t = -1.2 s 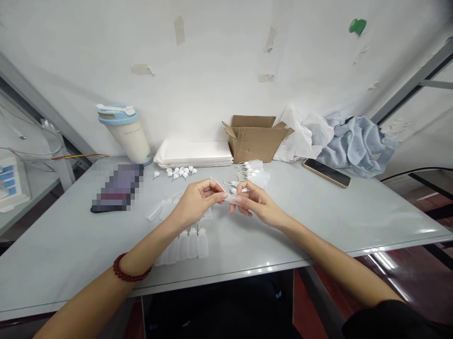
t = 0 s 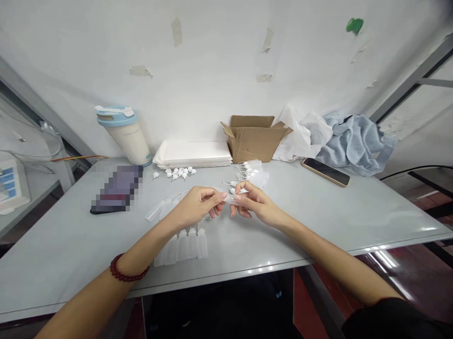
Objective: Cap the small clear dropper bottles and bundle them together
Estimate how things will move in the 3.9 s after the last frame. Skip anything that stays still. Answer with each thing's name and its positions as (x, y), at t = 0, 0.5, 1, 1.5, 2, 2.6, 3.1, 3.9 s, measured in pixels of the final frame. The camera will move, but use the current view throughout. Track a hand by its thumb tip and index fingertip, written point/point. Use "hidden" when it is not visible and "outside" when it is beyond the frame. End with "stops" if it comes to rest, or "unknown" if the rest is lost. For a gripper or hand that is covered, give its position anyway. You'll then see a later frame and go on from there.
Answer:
left hand: (230, 195)/(222, 210) (230, 195)/(229, 200) (232, 201)/(230, 199) (230, 195)/(221, 206) (229, 195)/(227, 201) (228, 199)/(222, 213) (228, 196)/(223, 212) (230, 203)/(221, 219)
right hand: (236, 196)/(238, 195) (236, 194)/(238, 195) (237, 193)/(240, 195) (230, 200)/(230, 195) (233, 197)/(226, 196) (236, 193)/(235, 204) (235, 193)/(232, 199) (235, 195)/(240, 211)

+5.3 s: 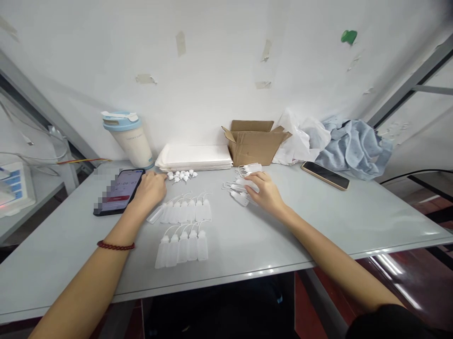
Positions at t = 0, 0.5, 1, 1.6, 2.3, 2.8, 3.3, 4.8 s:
small clear dropper bottle: (202, 248) (202, 248) (203, 247) (209, 245) (232, 214) (229, 206) (229, 205) (235, 203)
white needle-tip cap: hidden hidden (192, 187) (199, 189) (209, 187) (215, 193) (221, 200) (225, 199)
left hand: (163, 182)/(166, 178) (163, 183)/(166, 182) (193, 188)/(194, 186) (203, 191)/(203, 190) (216, 186)/(209, 196) (222, 197)/(220, 192) (225, 201)/(226, 201) (228, 204)/(230, 204)
right hand: (246, 185)/(242, 180) (238, 194)/(234, 189) (217, 249)/(204, 242) (217, 255)/(205, 248) (226, 219)/(226, 215) (232, 206)/(235, 208) (236, 207)/(237, 208) (235, 196)/(238, 199)

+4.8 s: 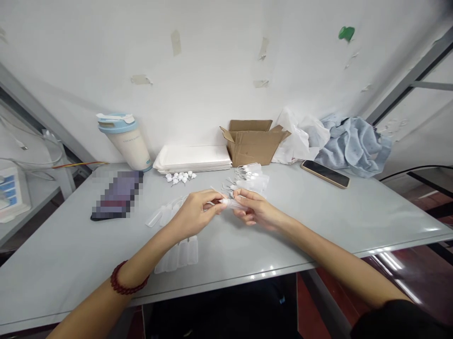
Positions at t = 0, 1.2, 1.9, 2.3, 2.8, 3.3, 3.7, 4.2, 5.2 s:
left hand: (228, 205)/(229, 205) (230, 206)/(233, 207) (231, 210)/(233, 208) (231, 203)/(226, 210) (228, 205)/(231, 205) (229, 202)/(228, 215) (228, 207)/(226, 216) (227, 207)/(226, 211) (231, 213)/(224, 222)
right hand: (234, 197)/(238, 200) (234, 196)/(239, 202) (235, 196)/(240, 202) (232, 200)/(235, 202) (234, 195)/(240, 207) (234, 199)/(230, 197) (235, 200)/(230, 201) (235, 195)/(233, 203) (233, 201)/(246, 213)

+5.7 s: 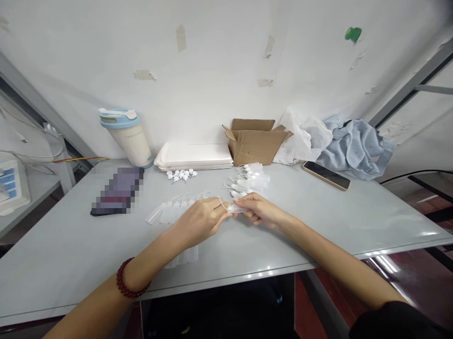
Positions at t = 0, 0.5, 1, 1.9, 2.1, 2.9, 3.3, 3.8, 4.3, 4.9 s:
small clear dropper bottle: (238, 208) (246, 184) (254, 181) hidden hidden hidden hidden hidden hidden hidden
white needle-tip cap: (230, 209) (236, 179) (242, 172) hidden hidden hidden hidden hidden hidden hidden
small clear dropper bottle: hidden (208, 207) (208, 207) (208, 207) (207, 206) (219, 203) (221, 203) (221, 202) (222, 201) (229, 202)
white needle-tip cap: hidden hidden hidden hidden hidden (195, 180) (204, 194) (210, 198) (203, 195) (212, 195)
left hand: (231, 213)/(228, 216) (193, 183)/(195, 183) (187, 182)/(191, 185) (192, 183)/(194, 183) (193, 184)/(196, 184) (196, 182)/(200, 177) (201, 188)/(207, 198) (208, 199)/(207, 208) (209, 193)/(212, 199) (215, 193)/(217, 198)
right hand: (232, 198)/(237, 217) (248, 181)/(244, 181) (251, 179)/(242, 172) (215, 222)/(206, 210) (213, 222)/(205, 210) (222, 207)/(219, 204) (227, 202)/(223, 203) (229, 201)/(224, 203) (229, 202)/(225, 204) (225, 206)/(223, 191)

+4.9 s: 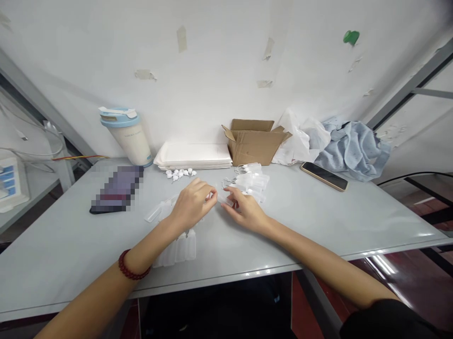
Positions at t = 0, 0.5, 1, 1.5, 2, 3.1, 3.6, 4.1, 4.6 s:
white needle-tip cap: (211, 195) (218, 197) (207, 190) (213, 189) (218, 193) (224, 201) (225, 204) (222, 203) (220, 195)
left hand: (214, 192)/(215, 197) (219, 197)/(219, 204) (211, 189)/(209, 186) (221, 189)/(219, 189) (223, 194)/(221, 193) (229, 205)/(230, 203) (229, 206)/(223, 217) (231, 208)/(229, 214) (227, 197)/(225, 202)
right hand: (223, 206)/(221, 191) (225, 205)/(219, 193) (227, 201)/(221, 190) (227, 202)/(217, 193) (224, 203)/(219, 194) (230, 195)/(227, 195) (228, 198)/(226, 198) stops

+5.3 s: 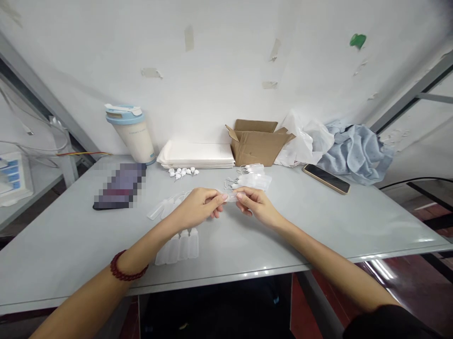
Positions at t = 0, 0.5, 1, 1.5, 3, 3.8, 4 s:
small clear dropper bottle: (233, 197) (234, 197) (234, 198) (234, 200) (237, 205) (263, 172) (262, 173)
white needle-tip cap: (225, 197) (226, 197) (227, 198) (227, 201) (228, 205) (253, 170) (253, 170)
left hand: (229, 197)/(223, 211) (229, 202)/(227, 203) (231, 198)/(223, 213) (228, 205)/(226, 212) (222, 203)/(226, 210) (200, 179)/(201, 179) (201, 179)/(201, 181)
right hand: (237, 194)/(233, 200) (238, 192)/(238, 203) (237, 194)/(233, 201) (236, 194)/(245, 207) (237, 191)/(245, 210) (258, 170)/(259, 167) (261, 168)/(260, 168)

